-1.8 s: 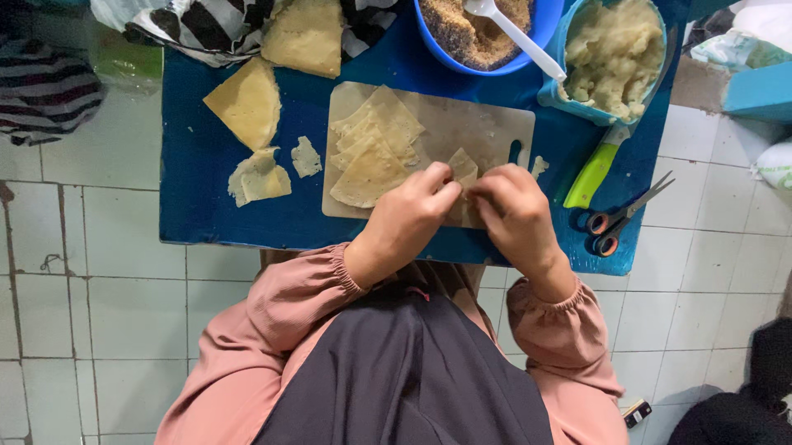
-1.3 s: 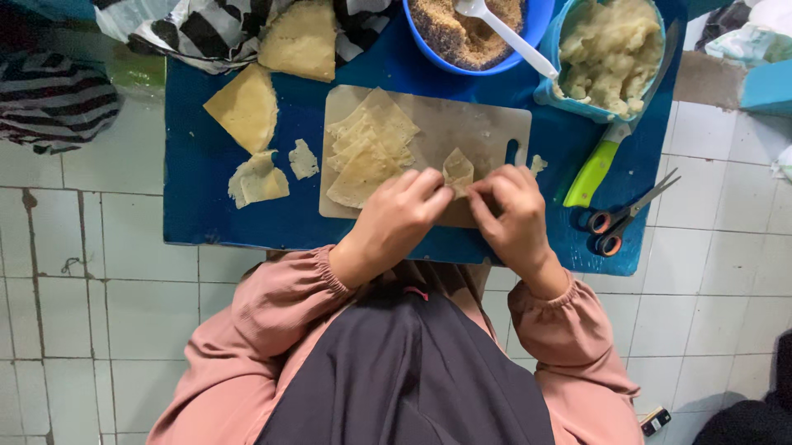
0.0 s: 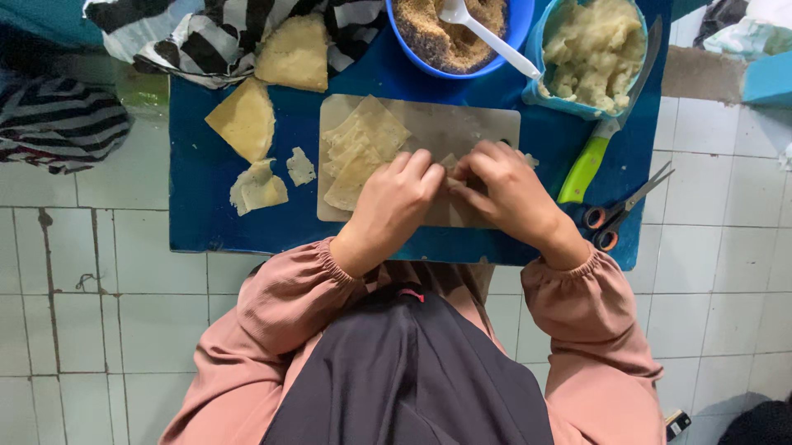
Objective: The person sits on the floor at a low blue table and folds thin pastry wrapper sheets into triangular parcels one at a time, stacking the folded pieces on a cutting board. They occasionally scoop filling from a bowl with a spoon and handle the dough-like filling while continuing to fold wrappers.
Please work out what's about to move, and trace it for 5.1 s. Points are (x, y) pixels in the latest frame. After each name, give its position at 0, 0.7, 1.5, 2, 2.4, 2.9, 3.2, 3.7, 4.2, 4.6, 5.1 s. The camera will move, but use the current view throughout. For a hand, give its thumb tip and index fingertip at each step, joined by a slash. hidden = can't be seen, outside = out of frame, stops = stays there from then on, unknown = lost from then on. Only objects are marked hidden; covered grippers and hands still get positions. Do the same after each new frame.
white plastic spoon: (488, 36) (488, 36) (488, 36) (488, 36) (488, 36) (488, 36) (488, 36) (514, 18) (561, 96) (484, 211) (520, 6)
triangular pastry wrapper: (450, 169) (457, 171) (449, 144) hidden hidden hidden hidden hidden hidden hidden hidden
triangular pastry wrapper: hidden hidden hidden hidden (377, 179) (453, 182) (463, 178) (463, 177) (452, 177) stops
left hand: (429, 192)/(433, 182) (438, 185)/(453, 160) (409, 175)/(416, 119) (325, 154)/(318, 138) (343, 158)/(331, 154) (363, 178)/(361, 159) (430, 179)/(427, 175) (434, 182)/(439, 153) (426, 195)/(430, 162) (428, 197)/(428, 163) (441, 189)/(440, 174)
right hand: (455, 191)/(463, 175) (460, 185)/(457, 175) (455, 154)/(460, 143) outside (408, 204)/(392, 187) (487, 217)/(473, 190) (527, 65)/(549, 47) (539, 1)/(526, 7) (614, 91)/(592, 90) (499, 230)/(494, 219) (531, 27)/(544, 23)

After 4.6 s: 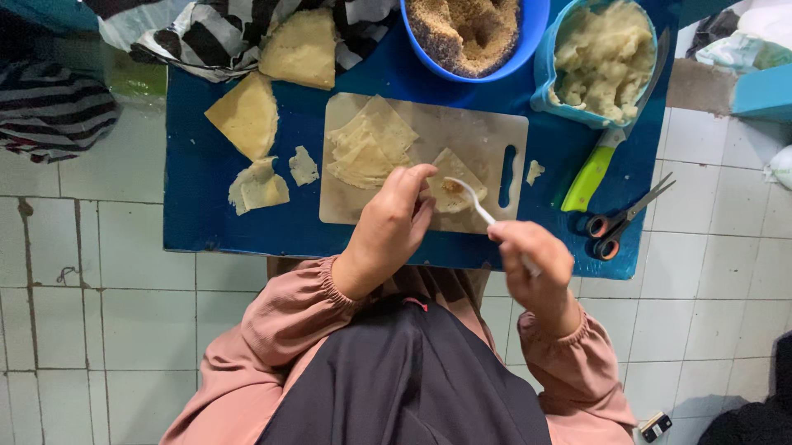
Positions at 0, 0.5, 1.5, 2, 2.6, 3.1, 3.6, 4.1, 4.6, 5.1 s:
white plastic spoon: (488, 219) (535, 17) (506, 7) stops
triangular pastry wrapper: (455, 183) (458, 183) (462, 182) (456, 167) (452, 172) (448, 168) (450, 161) (451, 170) (449, 169) (438, 153)
left hand: (431, 203)/(434, 169) (444, 195)/(444, 180) (452, 197)/(443, 186) (446, 196)/(452, 183) (431, 202)/(438, 192) (436, 189)/(435, 181) (434, 181)/(431, 173) (431, 190)/(446, 175) (423, 201)/(435, 163) (361, 174)/(371, 122)
right hand: (502, 238)/(498, 227) (545, 38)/(559, 35) (484, 186)/(495, 182) (470, 197)/(465, 185) (471, 211)/(462, 191) (457, 185)/(461, 178) (457, 187)/(460, 175) (452, 194)/(457, 182) (460, 193)/(463, 162) (450, 166)/(447, 133)

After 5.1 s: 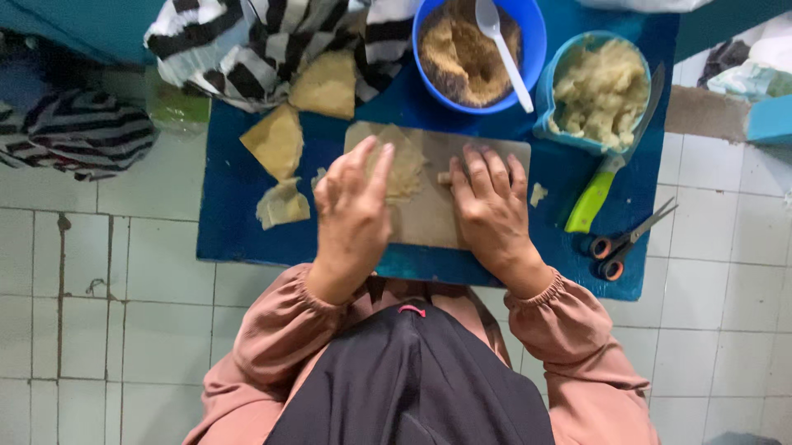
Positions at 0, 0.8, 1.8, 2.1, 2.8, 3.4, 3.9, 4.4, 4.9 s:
black and orange scissors: (627, 240) (627, 240) (627, 240) (627, 240) (627, 240) (656, 248) (540, 265) (367, 215) (349, 150)
torn pastry wrapper scrap: (282, 205) (282, 205) (282, 205) (286, 192) (378, 217) (236, 197) stops
left hand: (375, 196)/(386, 149) (375, 151)/(361, 147) (367, 167)/(370, 153) (275, 186)/(257, 182) (376, 226)/(371, 200) (258, 167)/(241, 155) (295, 129)/(278, 129) (273, 122)/(274, 126) (267, 126)/(272, 126)
right hand: (458, 190)/(455, 160) (425, 219)/(408, 197) (501, 219)/(492, 202) (452, 209)/(450, 203) (639, 251)/(643, 259) (653, 260)/(671, 251) (553, 286)/(550, 251) (387, 246)/(387, 211) (343, 197)/(351, 159)

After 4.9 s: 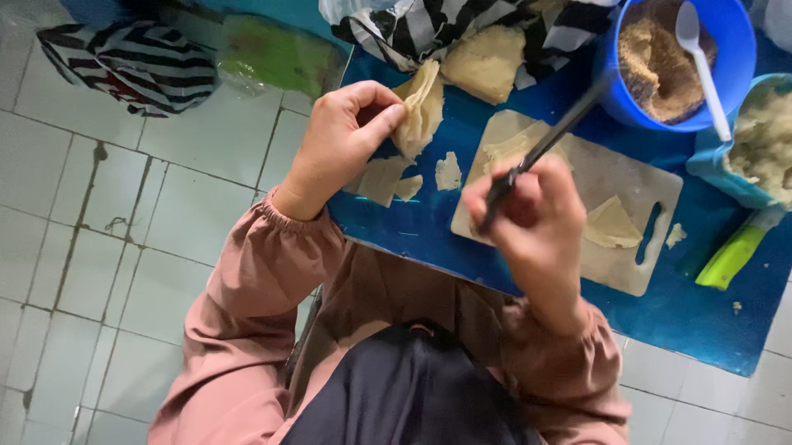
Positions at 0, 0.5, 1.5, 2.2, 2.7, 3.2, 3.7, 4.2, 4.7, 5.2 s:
black and orange scissors: (532, 158) (441, 81) (549, 130) (457, 259) (455, 255) (563, 305) (704, 299) (775, 267) stops
folded yellow pastry wedge: (420, 109) (411, 104) (442, 138) (447, 210) (438, 217) (410, 218) (469, 237) (528, 244) (466, 215) (460, 209)
left hand: (400, 111)/(402, 111) (405, 148)/(399, 87) (419, 146)/(428, 133) (431, 210)/(425, 180) (428, 221)/(415, 185) (401, 215)/(407, 196) (468, 226)/(465, 212) (519, 264)/(523, 234) (461, 208)/(461, 199) (528, 244)/(528, 229)
right hand: (478, 206)/(501, 167) (430, 98)/(450, 67) (484, 176)/(514, 151) (449, 306)/(444, 277) (448, 307)/(445, 288) (545, 338)/(550, 292) (663, 311)/(687, 310) (532, 260)/(538, 247) (581, 241)/(570, 237) (548, 244)/(542, 242)

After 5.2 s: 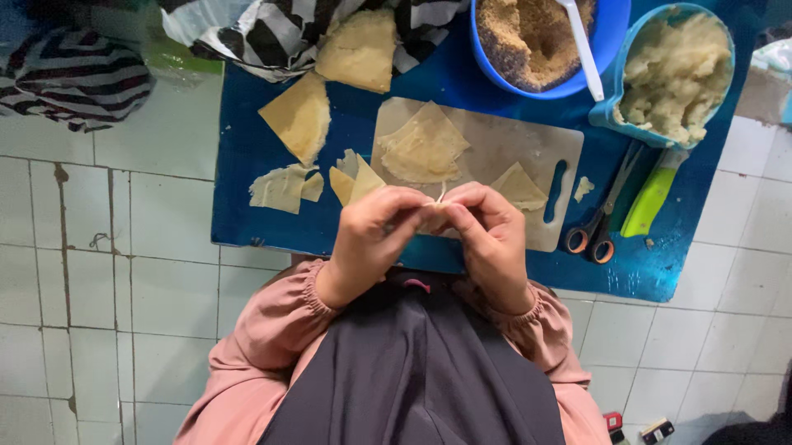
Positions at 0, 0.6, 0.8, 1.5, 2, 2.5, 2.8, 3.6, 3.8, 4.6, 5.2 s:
white plastic spoon: (582, 41) (582, 41) (582, 41) (582, 41) (582, 41) (582, 41) (582, 41) (584, 11) (639, 53) (656, 90) (558, 236)
small cut pastry piece: (437, 213) (487, 222) (481, 226) hidden hidden hidden hidden hidden hidden hidden hidden
left hand: (430, 213)/(426, 201) (475, 236)/(487, 221) (476, 231)/(488, 227) (488, 201)/(491, 187) (496, 198)/(477, 186) (487, 203)/(481, 200) (493, 198)/(477, 188) (494, 196)/(490, 176) (493, 196)/(484, 186) (494, 206)/(483, 197) (495, 198)/(484, 194)
right hand: (453, 208)/(449, 207) (474, 240)/(482, 237) (488, 252)/(493, 238) (553, 199)/(564, 184) (641, 146)/(665, 134) (538, 206)/(505, 165) (566, 198)/(527, 158) (598, 59)/(615, 49) (670, 56)/(671, 51) (728, 79)/(702, 86) (573, 258)/(574, 244)

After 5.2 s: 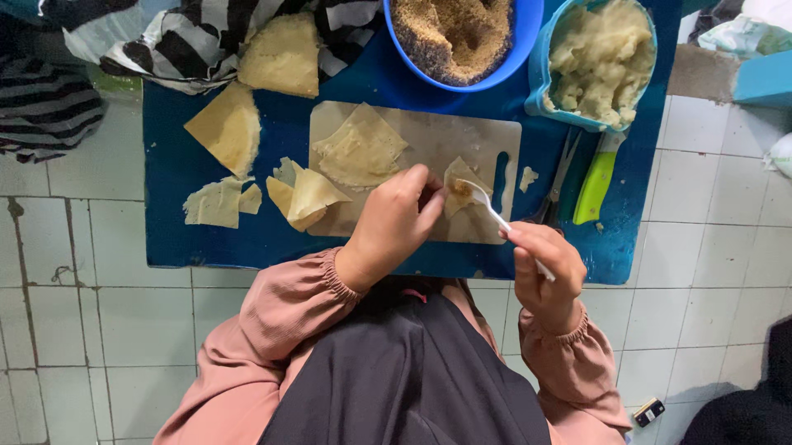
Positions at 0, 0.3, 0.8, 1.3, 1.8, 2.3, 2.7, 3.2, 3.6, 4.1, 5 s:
white plastic spoon: (501, 224) (535, 202) (504, 6) (507, 18) stops
triangular pastry wrapper: (462, 188) (463, 187) (467, 185) (466, 187) (466, 181) (458, 179) (460, 171) (461, 170) (460, 168) (461, 173) (465, 155)
left hand: (443, 192)/(431, 189) (449, 194)/(437, 196) (454, 195)/(444, 192) (456, 200)/(445, 196) (459, 200)/(447, 195) (425, 214)/(436, 201) (438, 195)/(437, 189) (434, 205)/(441, 195) (443, 172)/(436, 169) (432, 194)/(438, 183) (444, 181)/(452, 144)
right hand: (520, 244)/(519, 231) (575, 207)/(561, 199) outside (488, 192)/(499, 190) (481, 195)/(480, 186) (485, 207)/(468, 190) (472, 183)/(479, 182) (472, 192)/(469, 184) (471, 179)/(474, 172) (469, 191)/(471, 181) (479, 182)/(474, 152)

